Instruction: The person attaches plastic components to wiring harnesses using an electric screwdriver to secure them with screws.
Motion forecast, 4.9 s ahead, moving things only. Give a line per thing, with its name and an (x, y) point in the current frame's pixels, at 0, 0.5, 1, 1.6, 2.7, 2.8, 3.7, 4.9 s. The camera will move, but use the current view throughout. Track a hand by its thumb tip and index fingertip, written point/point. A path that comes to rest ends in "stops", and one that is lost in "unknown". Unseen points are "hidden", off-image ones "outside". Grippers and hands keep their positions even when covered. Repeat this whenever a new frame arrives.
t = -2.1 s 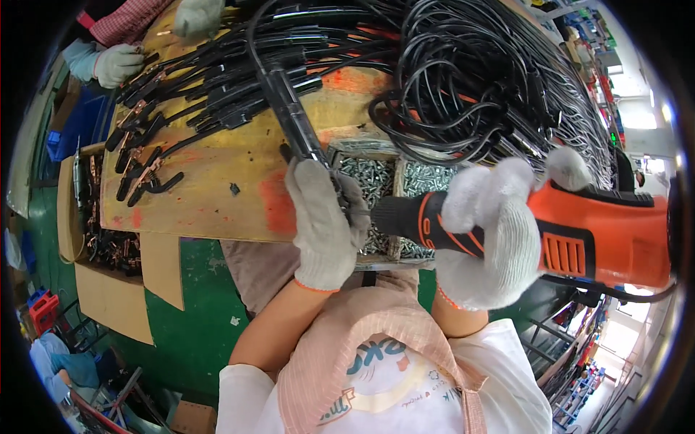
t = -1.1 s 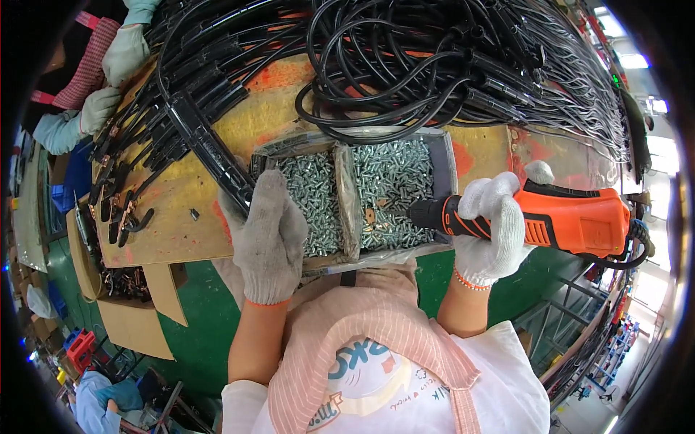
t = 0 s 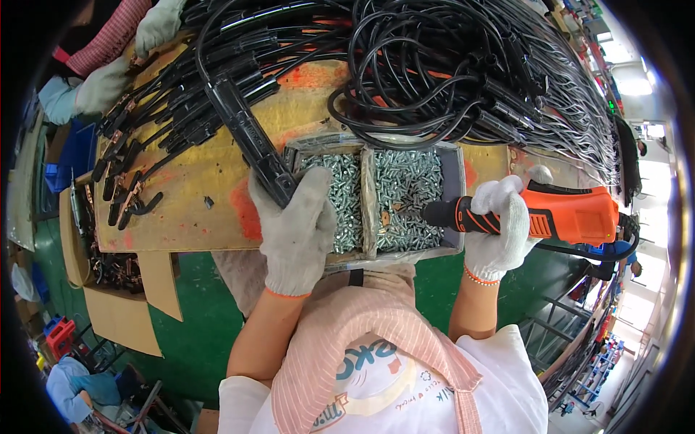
orange electric screwdriver: (530, 215) (535, 212) (555, 209) (504, 122) (460, 133) (464, 128) (610, 275) (444, 143)
black electrode holder with cable: (255, 146) (253, 146) (253, 142) (261, 142) (274, 138) (275, 139) (388, 45) hidden
left hand: (321, 173)/(297, 167) (316, 178)/(295, 167) (328, 177)/(286, 161) (324, 179)/(288, 156) (326, 175)/(287, 156) (327, 180)/(287, 159) (446, 129)/(435, 76) (143, 223)/(145, 208)
right hand: (513, 199)/(538, 161) (522, 201)/(545, 158) (571, 198)/(577, 175) (556, 82)/(551, 51) (477, 100)/(477, 15) (460, 80)/(467, 15) (606, 266)/(621, 240) (265, 135)/(248, 119)

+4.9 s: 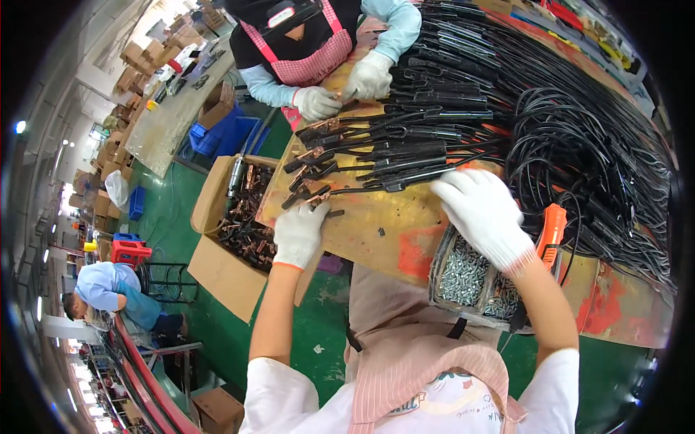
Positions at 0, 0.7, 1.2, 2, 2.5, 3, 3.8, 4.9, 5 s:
orange electric screwdriver: (546, 247) (546, 247) (546, 247) (546, 247) (563, 270) (580, 279) (593, 274) (568, 280) (568, 279)
black electrode holder with cable: (407, 180) (367, 217) (376, 225) (430, 184) (425, 201) (435, 202) (441, 195) stops
left hand: (317, 218)/(322, 209) (322, 239)/(317, 214) (347, 231)/(359, 203) (465, 238)/(458, 199) (452, 229)/(449, 221) (461, 232)/(453, 228) (449, 218)/(446, 218) (430, 218)/(457, 232) (436, 220)/(451, 220)
right hand: (451, 204)/(445, 190) (399, 224)/(399, 190) (411, 237)/(423, 205) (482, 200)/(496, 146) (546, 273)/(567, 248) (578, 273)/(613, 243) (610, 264)/(624, 233) (562, 265)/(580, 237) (561, 262)/(574, 241)

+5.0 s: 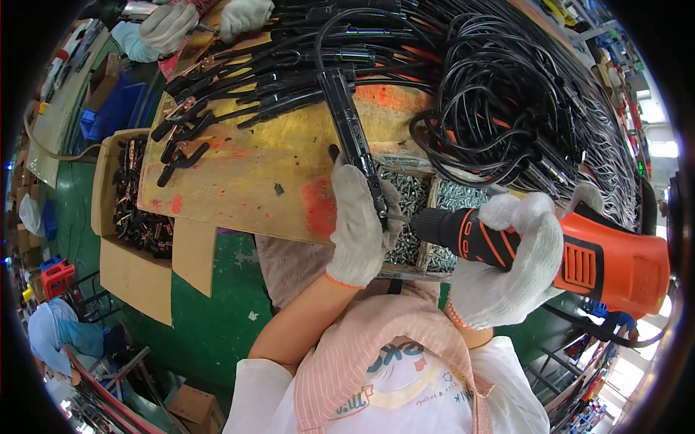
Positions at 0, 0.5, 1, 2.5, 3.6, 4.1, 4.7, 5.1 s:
orange electric screwdriver: (548, 250) (542, 249) (585, 240) (574, 197) (556, 167) (544, 161) (555, 178) (621, 289)
black electrode holder with cable: (350, 136) (347, 136) (331, 131) (348, 141) (370, 144) (371, 144) (361, 140) (334, 146)
left hand: (343, 167)/(362, 162) (341, 170)/(365, 179) (374, 177)/(376, 182) (404, 191)/(372, 162) (410, 195)/(367, 161) (404, 189)/(368, 160) (392, 183)/(357, 158) (400, 193)/(378, 166)
right hand: (539, 228)/(552, 198) (525, 218)/(559, 194) (588, 221)/(611, 185) (593, 182)/(607, 137) (544, 128)/(587, 68) (523, 128)/(598, 63) (507, 189)/(589, 115) (605, 281)/(638, 245)

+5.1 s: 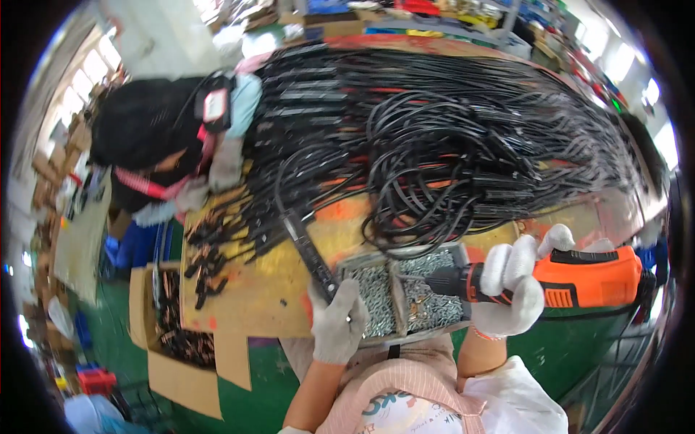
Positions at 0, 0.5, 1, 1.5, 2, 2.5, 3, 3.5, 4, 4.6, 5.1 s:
orange electric screwdriver: (543, 279) (553, 266) (441, 264) (443, 266) (451, 263) (439, 273) (446, 280) (455, 275) (442, 269) (424, 258) (415, 267)
black electrode holder with cable: (312, 260) (498, 121) (496, 131) (496, 131) (496, 131) (496, 131) hidden hidden hidden hidden hidden
left hand: (355, 283)/(339, 268) (539, 152)/(501, 124) (398, 231)/(387, 195) (379, 266)/(378, 240) (371, 261)/(368, 240) (365, 259)/(363, 239) (378, 258)/(376, 240) (406, 273)/(422, 262) (390, 226)/(393, 188) (381, 197)/(381, 163) (289, 306)/(274, 286)
right hand: (520, 282)/(556, 224) (537, 266)/(551, 243) (424, 274)/(453, 227) (424, 272)/(454, 230) (431, 269)/(456, 234) (418, 273)/(439, 236) (433, 288)/(456, 246) (440, 284)/(464, 240) (420, 288)/(436, 239) (410, 274)/(422, 237) (363, 277)/(348, 246)

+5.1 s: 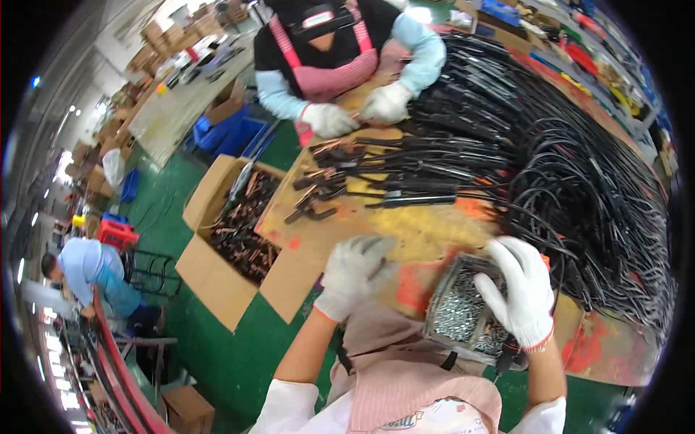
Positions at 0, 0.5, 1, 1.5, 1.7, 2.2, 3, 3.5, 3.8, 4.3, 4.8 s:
orange electric screwdriver: (530, 298) (530, 298) (530, 298) (530, 298) (530, 298) (530, 298) (526, 302) (569, 352) (550, 321) (548, 314) (582, 318)
black electrode holder with cable: (418, 200) (408, 208) (340, 265) (377, 261) (445, 257) (434, 210) (440, 220) (443, 217) (438, 219) (441, 219) (446, 231)
left hand: (393, 267)/(391, 241) (313, 232)/(311, 223) (298, 277)/(298, 258) (328, 235)/(391, 260) (398, 252)/(440, 263) (463, 257)/(450, 227) (462, 248)/(458, 249) (461, 254)/(454, 254) (463, 253)/(458, 248) (467, 252)/(457, 253) (426, 242)/(461, 269)
right hand: (486, 279)/(496, 245) (433, 212)/(429, 195) (378, 268)/(362, 242) (405, 249)/(401, 215) (489, 202)/(471, 186) (502, 255)/(526, 210) (547, 283)/(518, 264) (563, 381)/(598, 308) (536, 299)/(567, 280) (537, 290)/(570, 269) (607, 314)/(621, 288)

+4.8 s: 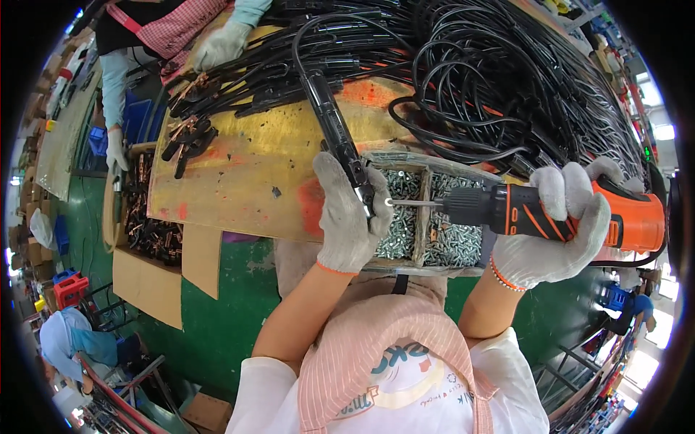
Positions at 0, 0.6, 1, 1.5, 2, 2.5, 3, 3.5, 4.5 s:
orange electric screwdriver: (559, 214) (543, 201) (536, 195) (509, 170) (573, 229) (557, 236) (585, 216) (527, 125) (496, 112)
black electrode holder with cable: (337, 136) (333, 129) (338, 122) (344, 125) (345, 119) (351, 121) (343, 127) (344, 129) (352, 132)
left hand: (311, 156)/(370, 176) (312, 156)/(369, 181) (337, 155)/(379, 183) (338, 158)/(362, 172) (360, 153)/(366, 169) (378, 159)/(372, 160) (393, 174)/(358, 154) (393, 172)/(369, 154) (394, 178)/(358, 157)
right hand: (601, 210)/(611, 172) (565, 193)/(608, 154) (558, 215)/(629, 150) (474, 207)/(559, 141) (562, 210)/(591, 193) (538, 227)/(560, 208) (600, 208)/(605, 187) (553, 99)/(564, 78) (548, 110)/(512, 73)

